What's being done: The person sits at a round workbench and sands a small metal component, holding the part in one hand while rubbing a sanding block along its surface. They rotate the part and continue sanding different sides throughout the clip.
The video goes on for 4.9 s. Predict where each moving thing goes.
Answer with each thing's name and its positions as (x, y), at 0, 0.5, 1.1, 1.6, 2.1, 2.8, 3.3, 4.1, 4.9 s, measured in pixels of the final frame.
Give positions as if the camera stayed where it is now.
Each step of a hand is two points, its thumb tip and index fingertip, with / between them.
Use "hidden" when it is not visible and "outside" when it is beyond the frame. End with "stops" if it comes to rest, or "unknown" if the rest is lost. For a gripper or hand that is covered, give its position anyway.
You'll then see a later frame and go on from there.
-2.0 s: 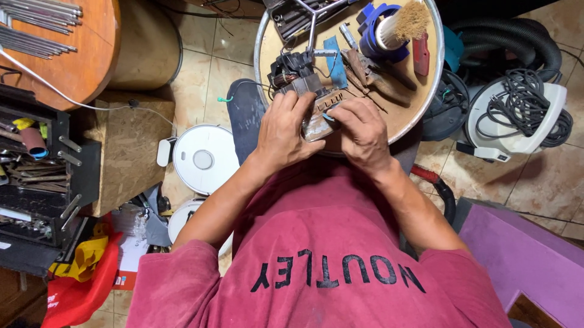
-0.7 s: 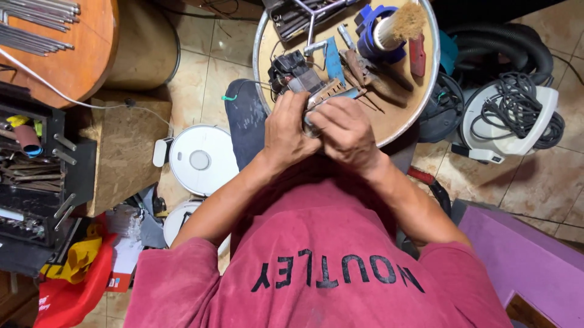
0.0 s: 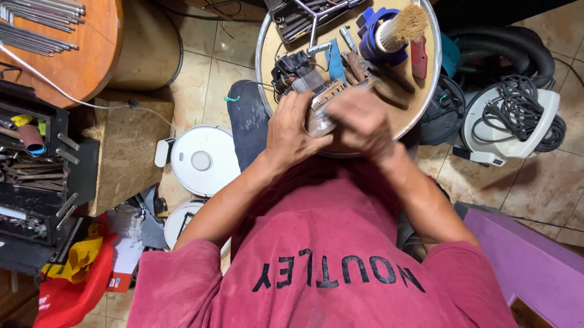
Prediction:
small blue sandpaper piece: (325, 113) (312, 113) (313, 112) (325, 108) (337, 104) (339, 103) (341, 101) hidden hidden
left hand: (332, 137)/(315, 97) (319, 126)/(314, 98) (324, 126)/(314, 97) (329, 136)/(315, 98) (328, 137)/(311, 99) (322, 134)/(312, 99) (330, 135)/(311, 98) (323, 132)/(311, 98) (331, 137)/(311, 100)
right hand: (339, 116)/(322, 107) (315, 129)/(307, 123) (307, 133)/(305, 120) (325, 122)/(315, 112) (344, 110)/(337, 101) (322, 128)/(308, 121) (348, 101)/(338, 100) (329, 145)/(308, 127) (331, 120)/(320, 116)

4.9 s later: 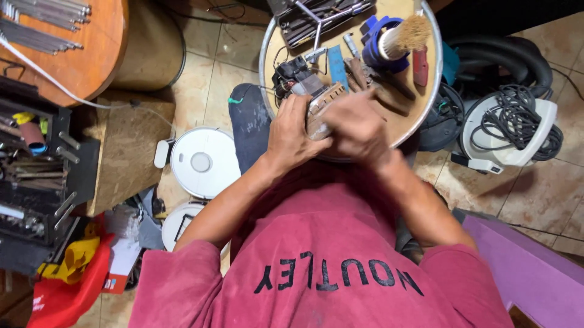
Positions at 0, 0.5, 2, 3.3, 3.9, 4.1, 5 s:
small blue sandpaper piece: hidden hidden (345, 115) (337, 114) (339, 108) (349, 100) (348, 96)
right hand: (332, 123)/(321, 118) (343, 116)/(330, 106) (335, 136)/(332, 98) (333, 140)/(331, 104) (319, 148)/(319, 117) (309, 154)/(313, 116) (318, 143)/(316, 112)

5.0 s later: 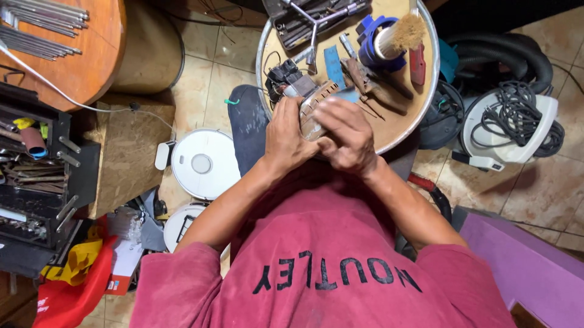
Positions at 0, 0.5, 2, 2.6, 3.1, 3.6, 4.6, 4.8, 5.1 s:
small blue sandpaper piece: (345, 97) (332, 105) (331, 108) (334, 108) (334, 107) (331, 104) (339, 102) (331, 111) (330, 109)
right hand: (315, 145)/(313, 113) (336, 107)/(338, 101) (326, 146)/(329, 98) (331, 141)/(332, 98) (303, 164)/(305, 128) (321, 149)/(325, 102) (305, 156)/(305, 121) (333, 130)/(328, 100) (337, 118)/(328, 98)

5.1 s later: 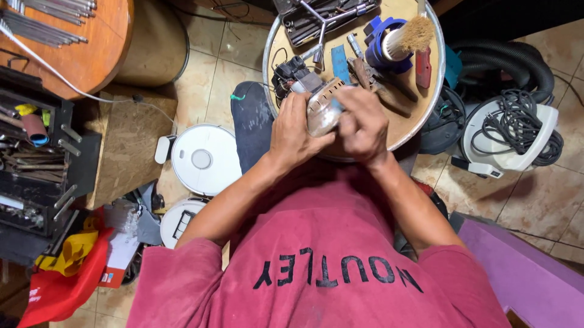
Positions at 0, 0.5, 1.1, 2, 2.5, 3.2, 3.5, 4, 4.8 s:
electric motor with metal housing: (316, 95) (315, 93) (317, 92) (319, 86) (316, 88) (317, 81) (320, 81) (319, 81) (321, 91)
small blue sandpaper piece: (337, 104) (343, 99) (340, 109) (317, 112) (319, 109) (310, 113) (314, 114) (312, 117) (332, 111)
left hand: (333, 137)/(312, 99) (328, 139)/(309, 100) (328, 136)/(308, 98) (329, 129)/(316, 91) (333, 132)/(317, 93) (330, 132)/(319, 91) stops
right hand: (343, 114)/(335, 94) (352, 105)/(345, 99) (347, 108)/(342, 107) (327, 110)/(320, 110) (333, 107)/(323, 107) (325, 110)/(315, 111) (328, 112)/(317, 112) (321, 118)/(310, 115) (347, 106)/(335, 106)

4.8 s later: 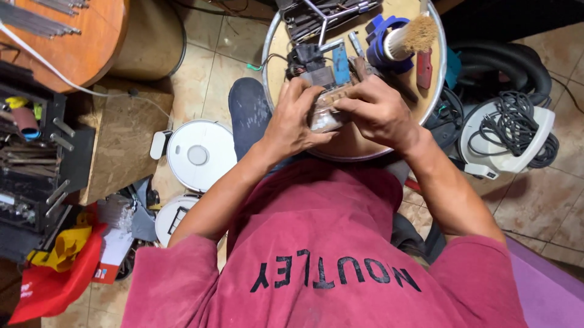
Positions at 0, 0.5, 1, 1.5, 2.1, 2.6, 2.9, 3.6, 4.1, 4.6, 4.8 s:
small blue sandpaper piece: (334, 109) (319, 122) (317, 121) (335, 110) (335, 108) (363, 91) (339, 101) (328, 106) (331, 107) (330, 109) (330, 112)
right hand: (349, 105)/(337, 105) (319, 131)/(323, 119) (317, 131)/(323, 117) (344, 108)/(339, 106) (344, 107)/(339, 105) (371, 87)/(363, 78) (352, 107)/(351, 99) (333, 108)/(332, 92) (334, 108)/(334, 101) (339, 110)/(334, 107) (335, 111)/(332, 106)

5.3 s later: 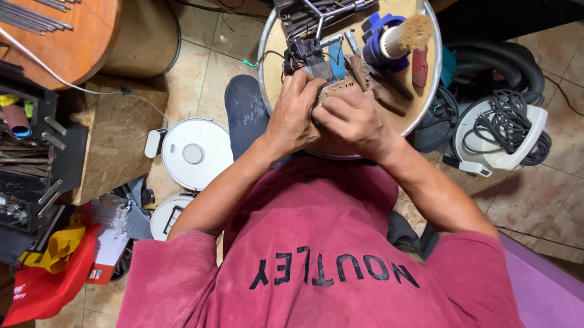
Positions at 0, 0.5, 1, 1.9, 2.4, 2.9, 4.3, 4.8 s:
left hand: (321, 113)/(325, 85) (327, 126)/(323, 87) stops
right hand: (312, 120)/(315, 113) (329, 110)/(328, 102) (333, 117)/(327, 106) (328, 114)/(323, 108) (338, 105)/(331, 107) (341, 103)/(332, 110) (349, 95)/(342, 97) (332, 110)/(324, 108)

